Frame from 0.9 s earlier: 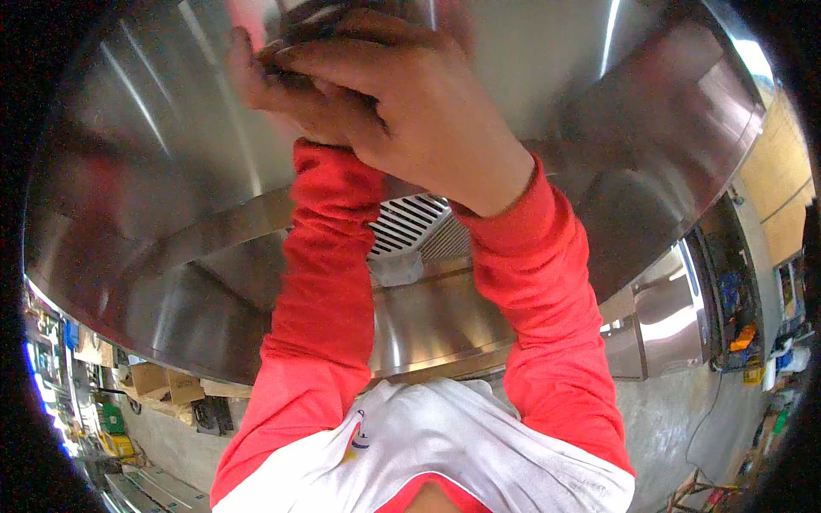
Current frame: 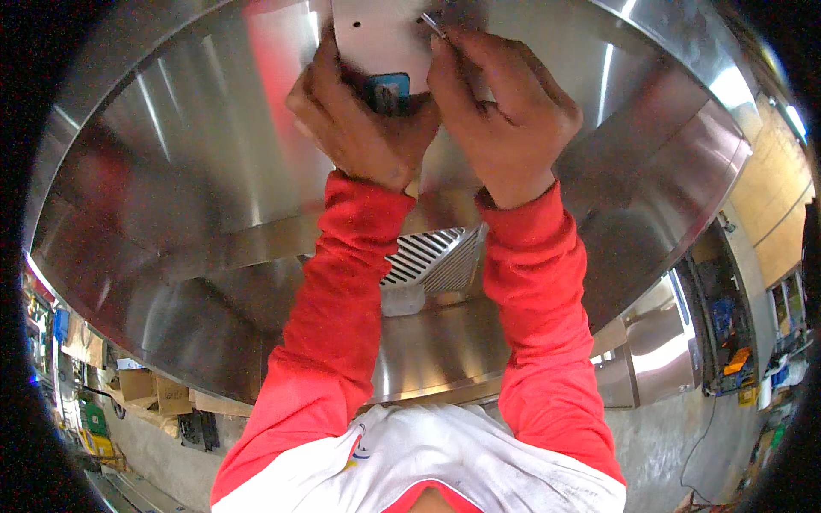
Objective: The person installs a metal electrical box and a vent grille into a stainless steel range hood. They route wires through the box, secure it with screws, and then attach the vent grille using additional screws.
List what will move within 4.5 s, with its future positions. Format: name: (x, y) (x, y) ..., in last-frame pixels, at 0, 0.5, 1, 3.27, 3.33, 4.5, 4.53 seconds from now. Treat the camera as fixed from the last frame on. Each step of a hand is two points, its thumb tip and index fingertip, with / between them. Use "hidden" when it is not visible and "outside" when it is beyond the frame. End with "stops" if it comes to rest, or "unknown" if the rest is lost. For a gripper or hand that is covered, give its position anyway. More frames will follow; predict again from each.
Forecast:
metal electrical box: (385, 46) (390, 43) (393, 36) hidden hidden (467, 53) (470, 54)
right hand: (439, 52)/(447, 37) (443, 52)/(447, 40) (422, 24)/(440, 17) (359, 5)/(390, 3) (353, 2)/(387, 0) outside/(497, 7) outside/(490, 11)

